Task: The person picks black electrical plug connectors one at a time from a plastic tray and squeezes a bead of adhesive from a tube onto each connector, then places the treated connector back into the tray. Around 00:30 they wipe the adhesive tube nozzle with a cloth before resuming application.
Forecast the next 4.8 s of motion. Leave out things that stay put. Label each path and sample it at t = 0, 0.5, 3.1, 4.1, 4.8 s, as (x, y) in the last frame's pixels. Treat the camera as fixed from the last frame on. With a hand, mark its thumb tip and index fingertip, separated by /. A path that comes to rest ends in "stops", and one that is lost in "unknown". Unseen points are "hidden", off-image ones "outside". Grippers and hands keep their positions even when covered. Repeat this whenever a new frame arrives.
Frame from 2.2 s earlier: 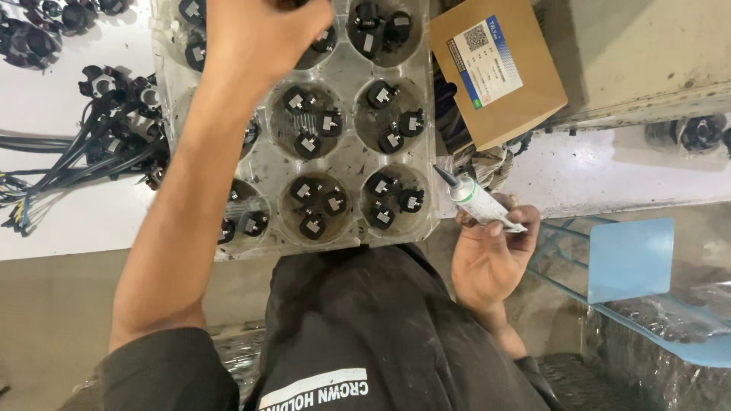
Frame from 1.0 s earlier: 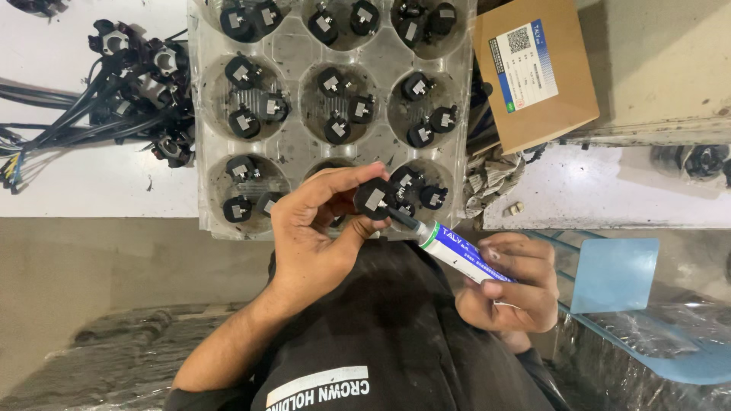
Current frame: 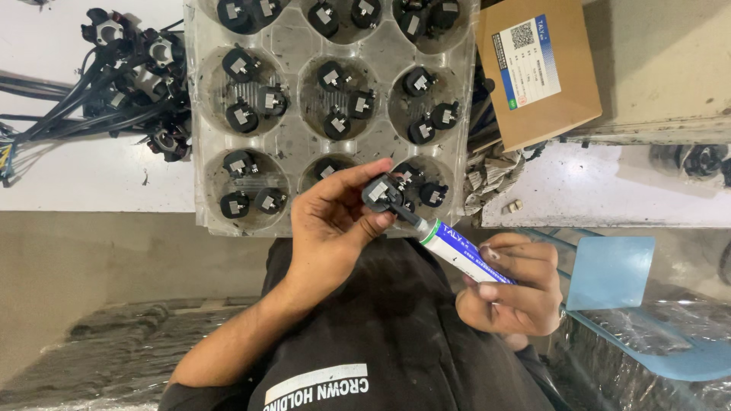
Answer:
white and blue adhesive tube: (459, 251) (469, 243) (507, 208) (464, 243) (460, 253)
black plug connector: (380, 194) (398, 202) hidden outside outside
black plug connector: (365, 11) (365, 11) (391, 4) (372, 194) (374, 199)
left hand: (392, 217)/(387, 165) (393, 222)/(399, 181) (379, 26)/outside (371, 211)/(372, 163) (375, 219)/(375, 171)
right hand: (476, 264)/(489, 276) (491, 255)/(510, 269) (515, 232)/(538, 225) (475, 256)/(509, 268) (474, 258)/(491, 277)

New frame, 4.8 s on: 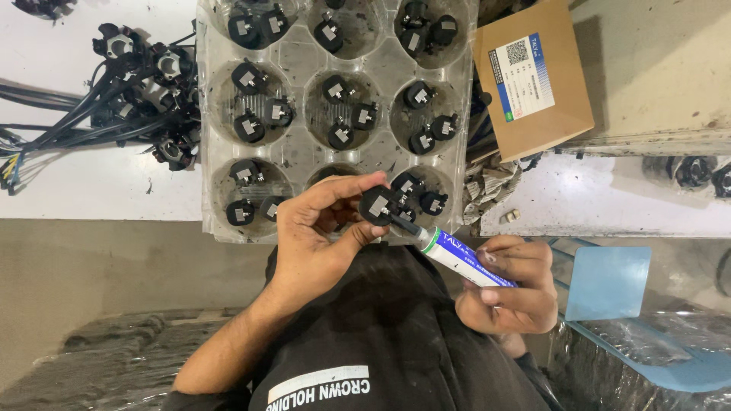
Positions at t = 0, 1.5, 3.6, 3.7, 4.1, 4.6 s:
white and blue adhesive tube: (460, 259) (466, 249) (464, 234) (460, 232) (407, 234) (346, 254)
black plug connector: (378, 205) (395, 212) (367, 27) stops
black plug connector: hidden hidden hidden hidden (284, 173) (244, 197)
left hand: (379, 226)/(378, 179) (386, 229)/(395, 192) unknown
right hand: (474, 264)/(491, 282) (481, 256)/(498, 276) (480, 251)/(493, 240) (473, 249)/(488, 238) (415, 248)/(443, 250) (353, 265)/(386, 279)

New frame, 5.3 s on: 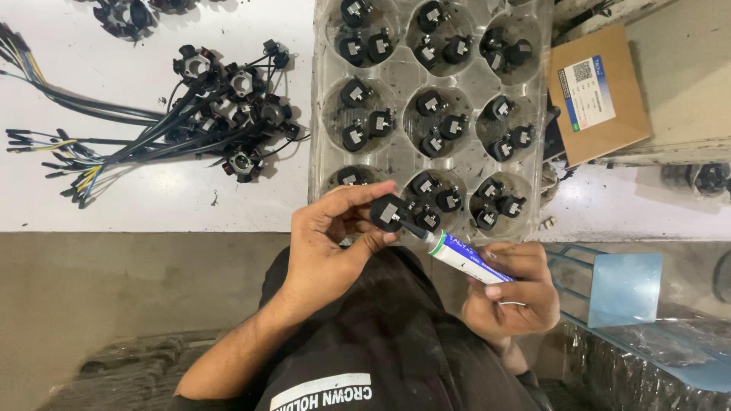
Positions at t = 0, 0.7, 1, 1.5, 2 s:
white and blue adhesive tube: (464, 258) (458, 264) (448, 265) (465, 265) (459, 257)
black plug connector: (388, 212) (381, 215) (379, 218) (386, 226) (393, 228)
left hand: (386, 234)/(391, 186) (382, 236)/(382, 191) (386, 239)/(383, 196) (383, 244)/(387, 208) (388, 244)/(393, 209)
right hand: (471, 262)/(497, 281) (466, 267)/(488, 287) (464, 277)/(479, 288) (477, 268)/(499, 290) (472, 264)/(488, 284)

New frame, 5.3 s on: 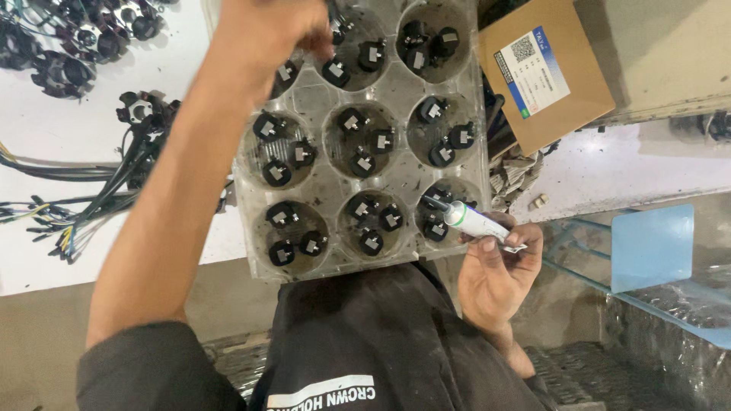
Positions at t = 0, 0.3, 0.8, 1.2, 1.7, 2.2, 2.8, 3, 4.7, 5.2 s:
white and blue adhesive tube: (477, 225) (420, 250) (372, 291) (365, 296) (368, 297) (362, 290) (358, 285) (358, 283) (561, 228) (582, 197)
black plug connector: (332, 14) (287, 210) (271, 257) (274, 263) (267, 266) (273, 259) (294, 264) (294, 262) hidden hidden
left hand: (338, 17)/outside (307, 233)/(275, 175) (271, 272)/(261, 235) (276, 282)/(261, 239) (276, 286)/(259, 242) (286, 279)/(269, 234) (293, 283)/(297, 243) (292, 280)/(298, 240) unknown
right hand: (490, 242)/(510, 242) (430, 268)/(458, 265) (378, 295)/(408, 315) (375, 295)/(391, 320) (376, 300)/(390, 323) (367, 291)/(386, 314) (359, 289)/(385, 310) (358, 291)/(387, 311) (565, 239)/(595, 252) (585, 204)/(616, 210)

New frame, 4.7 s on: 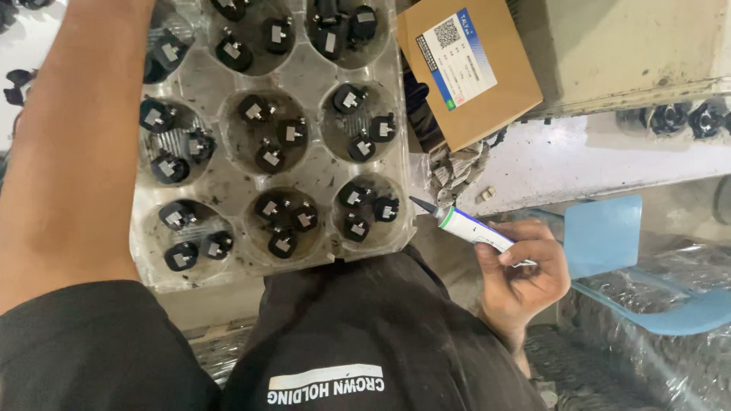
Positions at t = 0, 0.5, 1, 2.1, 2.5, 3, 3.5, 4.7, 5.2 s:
white and blue adhesive tube: (474, 231) (500, 196) (511, 186) (508, 218) (510, 218) (508, 216) (530, 212) (550, 186) (516, 194)
black plug connector: hidden hidden hidden (429, 190) (430, 188) (426, 184) (443, 193) (361, 87) hidden
right hand: (476, 242)/(506, 256) (503, 204)/(532, 211) (524, 197)/(547, 191) (516, 217)/(545, 232) (519, 214)/(545, 238) (517, 214)/(543, 237) (535, 207)/(563, 230) (554, 192)/(585, 205) (526, 202)/(557, 209)

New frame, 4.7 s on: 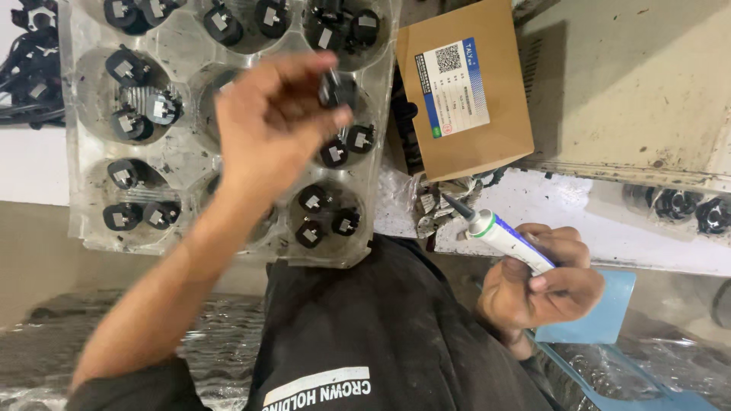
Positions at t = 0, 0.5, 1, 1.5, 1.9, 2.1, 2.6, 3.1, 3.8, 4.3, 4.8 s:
white and blue adhesive tube: (508, 242) (474, 241) (482, 235) (505, 227) (487, 249) (481, 248) (470, 252) (470, 253) (467, 248) (479, 248) (479, 241)
black plug connector: (364, 26) (364, 26) (376, 42) (389, 59) (398, 198) (393, 204) (392, 201) (392, 202) (393, 201) (409, 214) (408, 207)
right hand: (510, 250)/(540, 272) (481, 252)/(511, 269) (483, 242)/(513, 260) (510, 245)/(536, 251) (492, 248)/(530, 268) (486, 243)/(521, 271) (482, 249)/(504, 281) (481, 252)/(499, 283) (471, 249)/(500, 280) (484, 247)/(509, 282) (480, 240)/(504, 278)

